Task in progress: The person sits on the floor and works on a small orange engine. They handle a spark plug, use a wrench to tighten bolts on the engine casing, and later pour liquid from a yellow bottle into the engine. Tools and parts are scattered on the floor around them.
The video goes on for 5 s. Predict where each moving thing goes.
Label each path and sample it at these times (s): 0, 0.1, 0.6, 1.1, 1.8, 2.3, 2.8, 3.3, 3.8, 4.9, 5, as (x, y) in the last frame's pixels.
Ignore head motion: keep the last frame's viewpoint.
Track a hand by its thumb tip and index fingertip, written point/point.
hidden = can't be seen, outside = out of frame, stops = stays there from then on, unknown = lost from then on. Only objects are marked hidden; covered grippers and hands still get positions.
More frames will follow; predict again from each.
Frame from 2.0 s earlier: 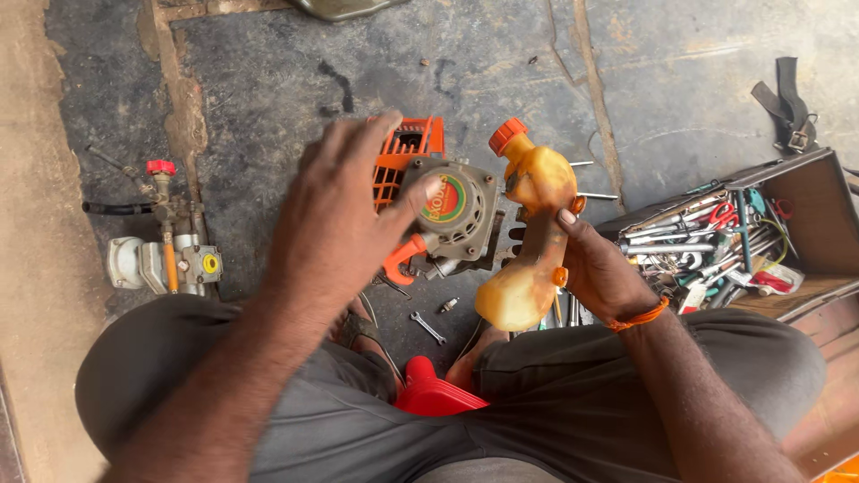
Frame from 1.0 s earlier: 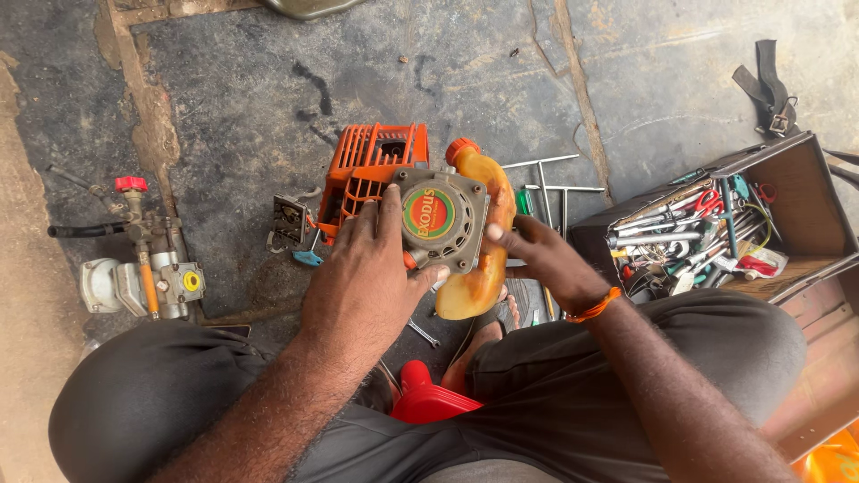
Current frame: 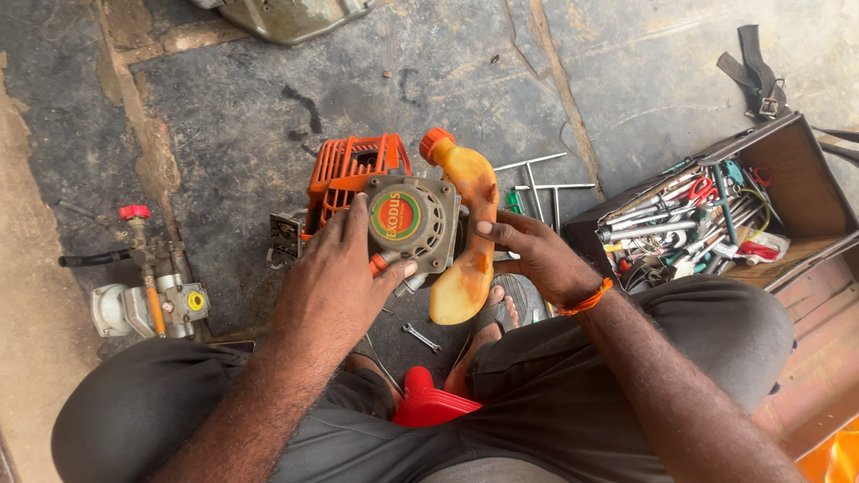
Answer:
yellow plastic fuel tank with orange cap: (476, 231) (476, 233) (536, 182) (532, 200) (519, 222) (503, 224) (515, 221) (489, 225) (484, 244) (476, 236) (476, 236)
left hand: (411, 271)/(355, 193) (413, 271)/(355, 194) (436, 239)/(372, 157) (462, 269)/(442, 229) (517, 365)/(477, 294) (405, 233)/(364, 189) (345, 194)/(319, 156) (441, 267)/(373, 193) (442, 275)/(369, 190) (442, 283)/(367, 188) (440, 283)/(366, 188)
right hand: (487, 226)/(481, 217) (486, 227)/(482, 219) (532, 249)/(566, 168) (553, 228)/(601, 166) (542, 218)/(517, 225) (519, 218)/(493, 222) (537, 210)/(501, 207) (504, 224)/(491, 225) (491, 239)/(483, 237) (481, 232)/(477, 237) (481, 232)/(477, 240)

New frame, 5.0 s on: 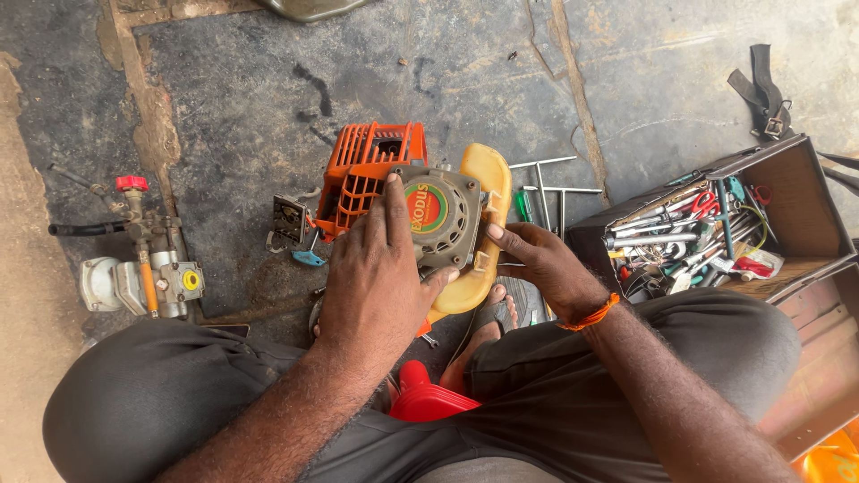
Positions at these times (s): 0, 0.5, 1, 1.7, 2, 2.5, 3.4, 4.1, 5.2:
yellow plastic fuel tank with orange cap: (489, 233) (480, 232) (478, 232) (511, 231) (559, 212) (536, 221) (525, 215) stops
left hand: (454, 278)/(388, 176) (454, 279)/(387, 175) (450, 271)/(384, 170) (447, 276)/(383, 184) (453, 279)/(385, 182) (435, 257)/(357, 176) (450, 260)/(384, 178) (462, 270)/(449, 242) (461, 260)/(450, 165)
right hand: (497, 229)/(487, 237) (494, 226)/(485, 235) (501, 224)/(489, 230) (529, 233)/(507, 232) (566, 206)/(551, 206) (518, 206)/(525, 223) (559, 218)/(544, 202) (493, 263)/(480, 240) (503, 257)/(481, 243)

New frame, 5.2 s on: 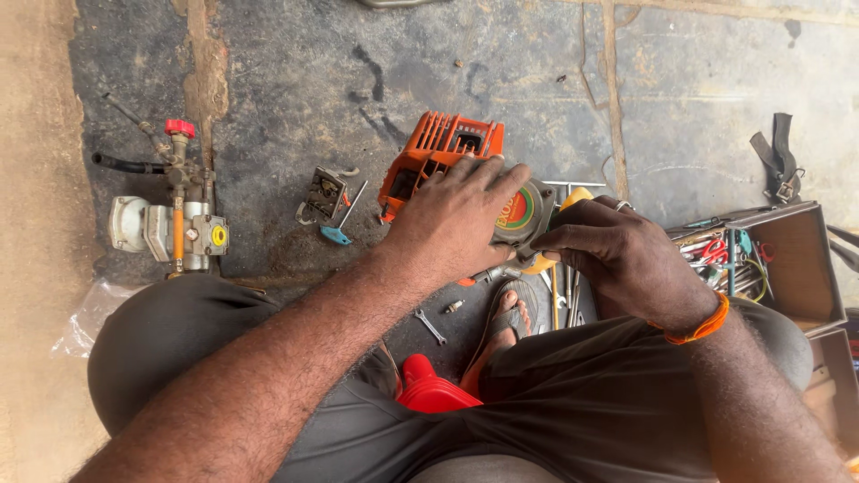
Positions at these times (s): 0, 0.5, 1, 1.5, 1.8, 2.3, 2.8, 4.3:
left hand: (510, 258)/(520, 165) (520, 257)/(522, 166) (515, 257)/(514, 165) (506, 248)/(502, 160) (510, 247)/(508, 162) (517, 250)/(512, 161) (525, 222)/(507, 158) (527, 224)/(506, 155)
right hand: (558, 261)/(540, 243) (568, 270)/(538, 249) (543, 274)/(551, 247) (514, 333)/(519, 279) (542, 330)/(525, 276) (475, 298)/(504, 265) (500, 270)/(498, 263) (537, 263)/(533, 248)

